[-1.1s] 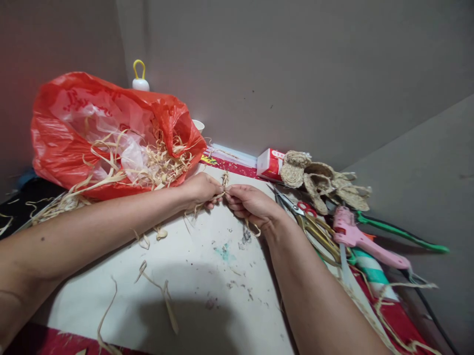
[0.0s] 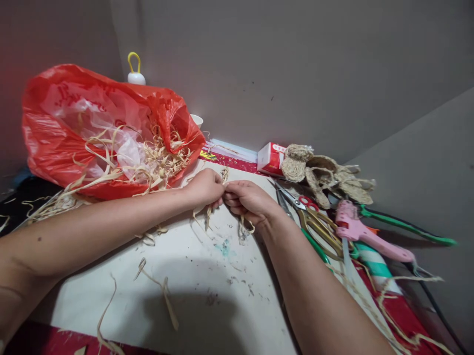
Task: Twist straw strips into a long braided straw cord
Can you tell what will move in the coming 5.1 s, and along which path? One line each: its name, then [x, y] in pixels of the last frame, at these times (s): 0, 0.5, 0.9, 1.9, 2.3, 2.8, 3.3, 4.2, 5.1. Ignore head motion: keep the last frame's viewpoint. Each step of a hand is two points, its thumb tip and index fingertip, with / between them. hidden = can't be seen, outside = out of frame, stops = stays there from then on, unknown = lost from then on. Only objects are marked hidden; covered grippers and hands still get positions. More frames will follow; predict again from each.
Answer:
left hand: [222, 191]/[224, 197] [227, 197]/[225, 196] [224, 183]/[221, 194] [223, 189]/[219, 192] [222, 189]/[218, 192] [225, 187]/[217, 187] [225, 187]/[219, 189] [221, 190]/[221, 192] [216, 192]/[215, 197]
right hand: [221, 190]/[234, 195] [221, 189]/[234, 193] [221, 184]/[233, 192] [220, 192]/[223, 200] [225, 190]/[227, 199] [216, 200]/[213, 207] [232, 177]/[237, 191] [221, 188]/[231, 196] [216, 189]/[227, 196]

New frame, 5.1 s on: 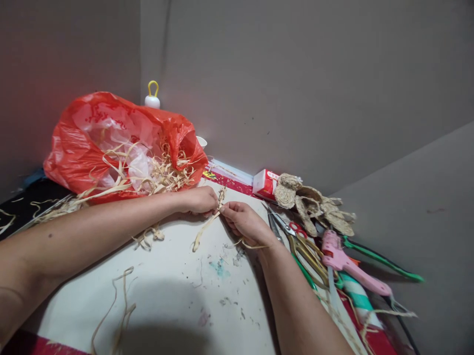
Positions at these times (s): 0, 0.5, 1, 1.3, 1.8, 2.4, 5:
left hand: [217, 210]/[215, 215] [216, 188]/[215, 193] [176, 167]/[171, 168] [168, 188]/[163, 187] [158, 144]/[155, 151] [188, 146]/[187, 152] [132, 174]/[149, 188]

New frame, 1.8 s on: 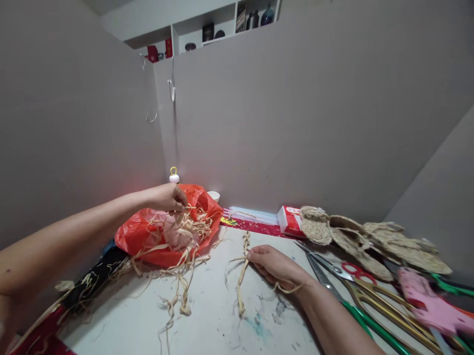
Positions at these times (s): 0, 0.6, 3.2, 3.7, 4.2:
left hand: [183, 211]/[182, 216] [204, 206]/[204, 210] [170, 234]/[180, 242] [215, 230]/[208, 238] unknown

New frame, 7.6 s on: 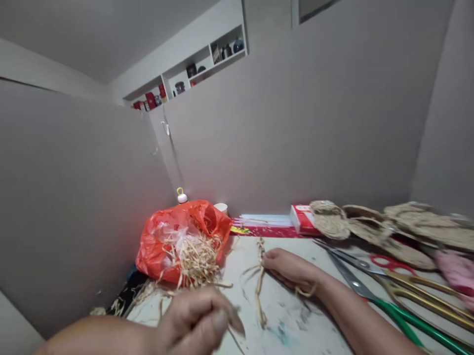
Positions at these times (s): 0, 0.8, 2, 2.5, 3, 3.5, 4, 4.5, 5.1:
single straw strip: [234, 338] [238, 280] [242, 298] [244, 295] [231, 278] hidden hidden hidden hidden
left hand: [232, 342]/[246, 339] [239, 261]/[238, 263] [264, 275]/[260, 269] [264, 272]/[259, 268] [267, 269]/[259, 272] [260, 266]/[257, 267] [256, 266]/[256, 266] [259, 266]/[259, 265] [266, 271]/[262, 265]
right hand: [265, 270]/[273, 274] [257, 268]/[273, 275] [258, 268]/[274, 272] [257, 266]/[273, 271] [259, 264]/[272, 269] [257, 264]/[270, 270] [259, 269]/[269, 272] [258, 265]/[268, 267] [256, 263]/[270, 272]

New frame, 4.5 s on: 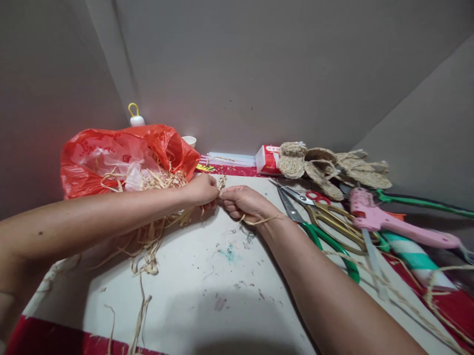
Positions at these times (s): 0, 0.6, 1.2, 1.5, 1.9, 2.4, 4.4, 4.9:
braided straw cord: [221, 188] [221, 188] [215, 190] [214, 192] [217, 194] [216, 195] hidden [213, 196]
left hand: [217, 197]/[218, 197] [223, 202]/[220, 196] [222, 211]/[215, 201] [213, 201]/[213, 195] [217, 198]/[215, 203] [220, 203]/[219, 202] unknown
right hand: [217, 197]/[227, 198] [216, 195]/[228, 203] [212, 198]/[222, 208] stops

